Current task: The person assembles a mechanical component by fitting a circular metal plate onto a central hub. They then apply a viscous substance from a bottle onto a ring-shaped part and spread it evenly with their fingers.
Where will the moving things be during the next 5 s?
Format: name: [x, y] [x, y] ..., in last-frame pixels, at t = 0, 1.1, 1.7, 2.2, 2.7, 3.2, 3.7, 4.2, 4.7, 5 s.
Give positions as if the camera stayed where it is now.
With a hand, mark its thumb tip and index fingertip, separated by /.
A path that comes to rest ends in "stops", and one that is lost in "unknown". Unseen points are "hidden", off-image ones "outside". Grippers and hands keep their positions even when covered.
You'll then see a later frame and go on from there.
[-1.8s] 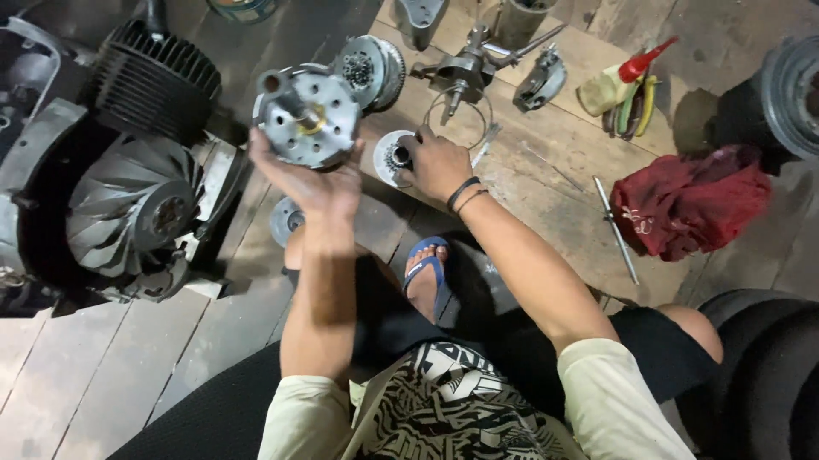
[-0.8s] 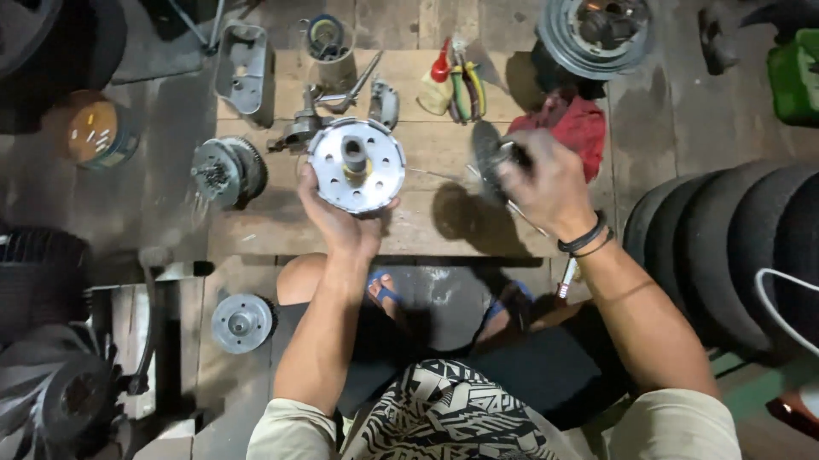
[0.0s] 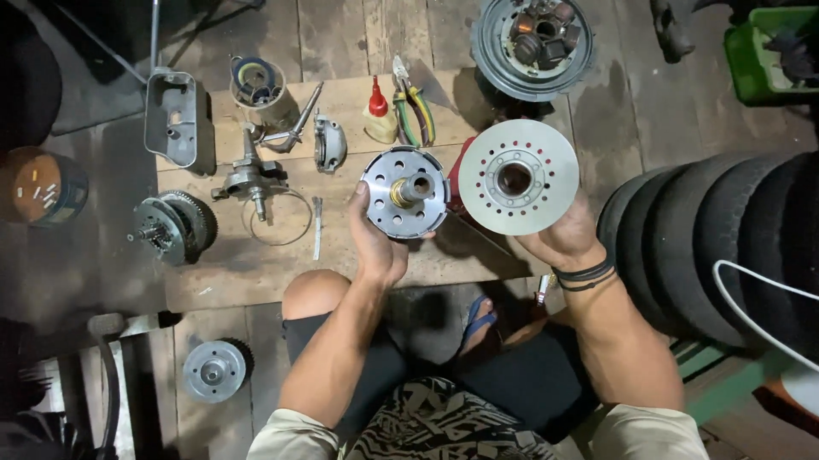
metal clutch basket with central shaft: [404, 193] [361, 201] [344, 204] [368, 209] [373, 215] [389, 220] stops
perforated metal disc with gear hub: [517, 178] [482, 328] [438, 191] [394, 221] [379, 236] [371, 237] [365, 240] [364, 231] [376, 222] [372, 233]
left hand: [357, 177]/[390, 174] [316, 193]/[344, 186] [291, 195]/[320, 182] [330, 198]/[348, 188] [320, 205]/[356, 188] [319, 207]/[370, 183] [323, 203]/[378, 183] [320, 202]/[375, 192] [318, 206]/[368, 191] [324, 212]/[365, 184]
right hand: [545, 155]/[519, 141] [479, 154]/[451, 153] [466, 170]/[445, 171] [416, 224]/[424, 185] [401, 235]/[401, 200] [396, 243]/[392, 194] [385, 253]/[399, 176] [383, 242]/[406, 173] [418, 224]/[404, 190] [402, 244]/[392, 212]

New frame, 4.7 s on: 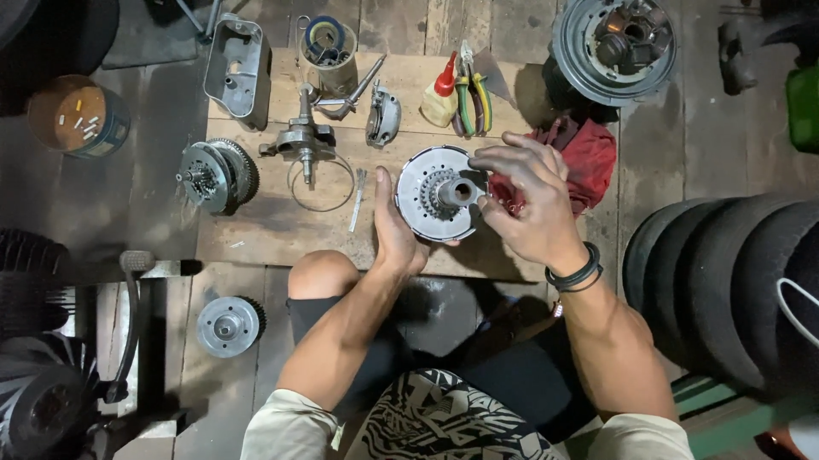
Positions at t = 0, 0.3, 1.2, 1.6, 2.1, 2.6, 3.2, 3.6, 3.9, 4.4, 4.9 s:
right hand: [479, 203]/[475, 165] [459, 221]/[457, 186] [446, 223]/[457, 185] [459, 220]/[457, 186] [454, 222]/[459, 184] [450, 223]/[465, 186] [456, 228]/[476, 183] [457, 220]/[461, 189] [448, 224]/[462, 183] [452, 222]/[455, 183] [459, 218]/[450, 181]

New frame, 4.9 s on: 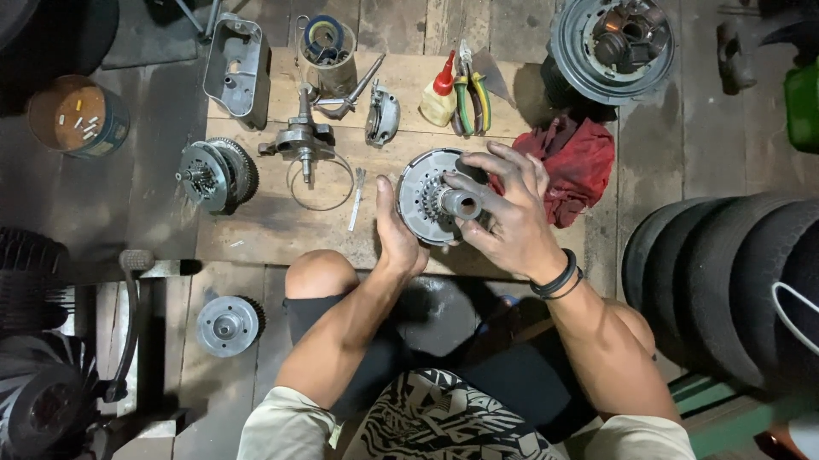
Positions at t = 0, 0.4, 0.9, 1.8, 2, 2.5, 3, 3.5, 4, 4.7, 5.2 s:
metal clutch basket with central shaft: [442, 197] [442, 197] [436, 195] [146, 299] [106, 322] [106, 312] [111, 310] [118, 301] [184, 271] [419, 176] [417, 162]
perforated metal disc with gear hub: [443, 198] [442, 198] [436, 196] [144, 298] [103, 322] [104, 311] [110, 311] [117, 302] [182, 270] [420, 177] [417, 163]
silver ring plate with inner teeth: [203, 176] [203, 176] [203, 176] [203, 176] [203, 176] [215, 170] [214, 169] [179, 167] [357, 158] [522, 183] [496, 151]
left hand: [380, 181]/[422, 160] [377, 180]/[420, 160] [388, 179]/[431, 175] [96, 347]/[130, 297] [47, 375]/[100, 317] [47, 362]/[95, 308] [59, 363]/[103, 308] [63, 351]/[108, 289] [123, 304]/[168, 259] [374, 164]/[408, 150] [373, 148]/[407, 140]
right hand: [457, 217]/[448, 181] [451, 219]/[450, 181] [438, 222]/[452, 177] [302, 232]/[299, 225] [240, 220]/[244, 215] [240, 186]/[244, 184] [240, 190]/[246, 179] [207, 182]/[203, 170] [409, 220]/[387, 169] [581, 189]/[551, 183] [555, 159]/[538, 141]

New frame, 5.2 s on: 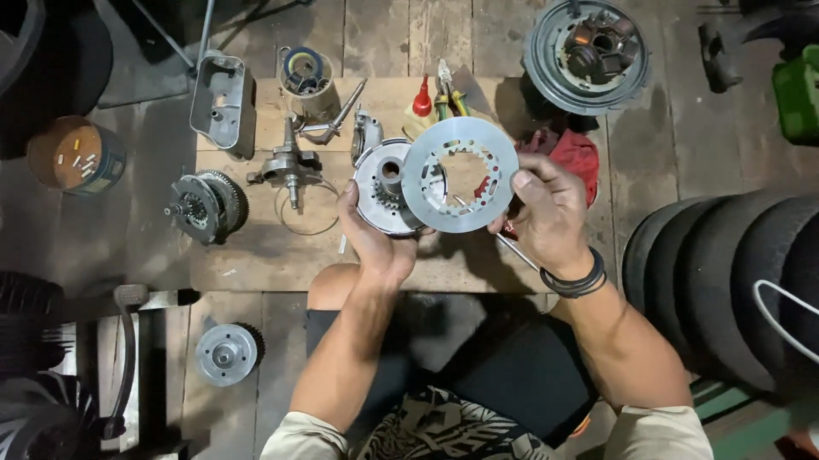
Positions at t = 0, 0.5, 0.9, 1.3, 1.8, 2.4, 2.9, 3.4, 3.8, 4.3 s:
metal clutch basket with central shaft: [390, 187] [359, 196] [367, 197] [368, 199] [369, 200] [418, 215] stops
perforated metal disc with gear hub: [390, 188] [358, 198] [365, 198] [368, 200] [369, 200] [416, 215] [414, 219] [415, 213] [413, 211] [418, 215]
silver ring plate with inner teeth: [461, 174] [432, 187] [433, 186] [438, 188] [440, 192] [489, 157] [497, 140] [507, 133] [494, 144] [477, 182]
left hand: [344, 176]/[379, 165] [305, 190]/[350, 177] [316, 186]/[362, 178] [317, 189]/[362, 180] [320, 190]/[363, 180] [365, 200]/[402, 186] [359, 213]/[394, 186] [385, 224]/[392, 210] [386, 224]/[386, 215] [391, 225]/[394, 215]
right hand: [520, 178]/[503, 161] [490, 185]/[476, 171] [492, 182]/[477, 167] [498, 183]/[482, 165] [500, 183]/[486, 171] [530, 152]/[514, 141] [542, 142]/[529, 134] [553, 141]/[544, 134] [547, 137]/[534, 129] [529, 159]/[513, 153]

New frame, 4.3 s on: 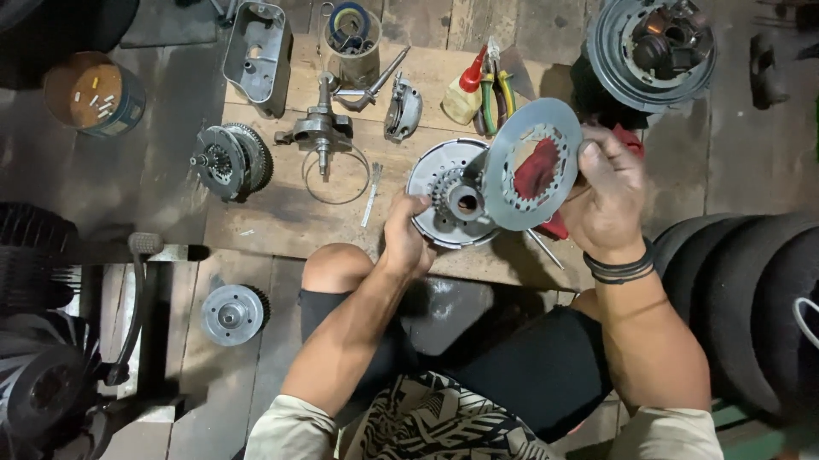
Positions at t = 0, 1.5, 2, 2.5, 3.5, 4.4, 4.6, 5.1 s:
metal clutch basket with central shaft: [454, 194] [465, 209] [456, 206] [459, 204] [443, 197] [441, 194] stops
perforated metal disc with gear hub: [456, 194] [466, 210] [478, 208] [466, 205] [448, 204] [445, 201] [445, 199] [438, 197]
silver ring plate with inner teeth: [532, 164] [533, 171] [500, 195] [470, 200] [447, 201] [445, 199] [443, 196] [436, 193]
left hand: [427, 201]/[429, 191] [449, 203]/[454, 169] [441, 190]/[454, 162] [405, 172]/[436, 150] [369, 175]/[416, 149] [399, 184]/[414, 148] [397, 185]/[407, 152] [385, 172]/[408, 155]
right hand: [588, 146]/[571, 138] [595, 148]/[582, 132] [557, 174]/[545, 158] [525, 184]/[517, 171] [499, 199]/[490, 183] [496, 198]/[492, 162] [476, 213]/[475, 176] [466, 217]/[467, 196]

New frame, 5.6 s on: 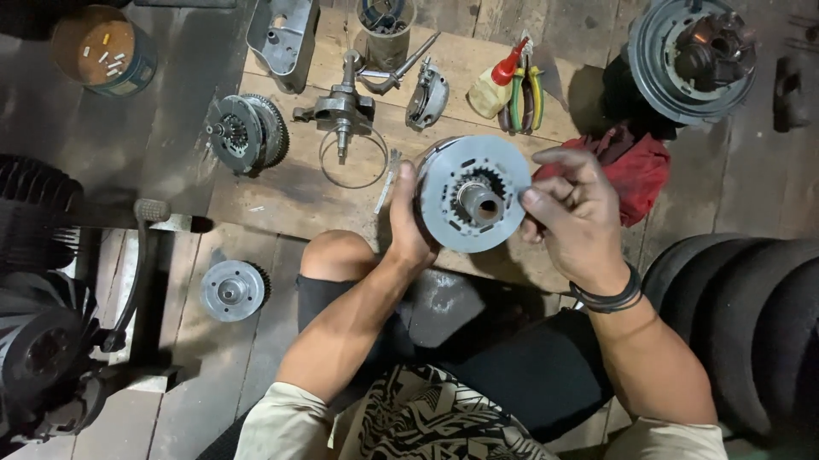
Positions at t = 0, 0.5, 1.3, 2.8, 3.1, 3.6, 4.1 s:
metal clutch basket with central shaft: [465, 193] [349, 167] [337, 186] [144, 217] [142, 217] [142, 213] [160, 205]
perforated metal disc with gear hub: [472, 197] [349, 168] [337, 186] [143, 216] [141, 215] [141, 212] [158, 204]
silver ring plate with inner teeth: [475, 193] [483, 132] hidden [309, 193] stops
dark friction ring with outer tabs: [235, 133] [235, 133] [235, 133] [239, 133] [235, 133] [191, 131] [328, 127]
left hand: [402, 156]/[440, 137] [287, 166]/[316, 136] [278, 178]/[312, 164] [79, 247]/[118, 208] [81, 250]/[119, 209] [83, 247]/[122, 207] [96, 233]/[137, 201]
right hand: [530, 193]/[539, 161] [532, 139]/[535, 119] [401, 174]/[405, 164] [262, 147]/[273, 153] [261, 152]/[268, 151] [233, 153]/[250, 160] [377, 129]/[370, 144]

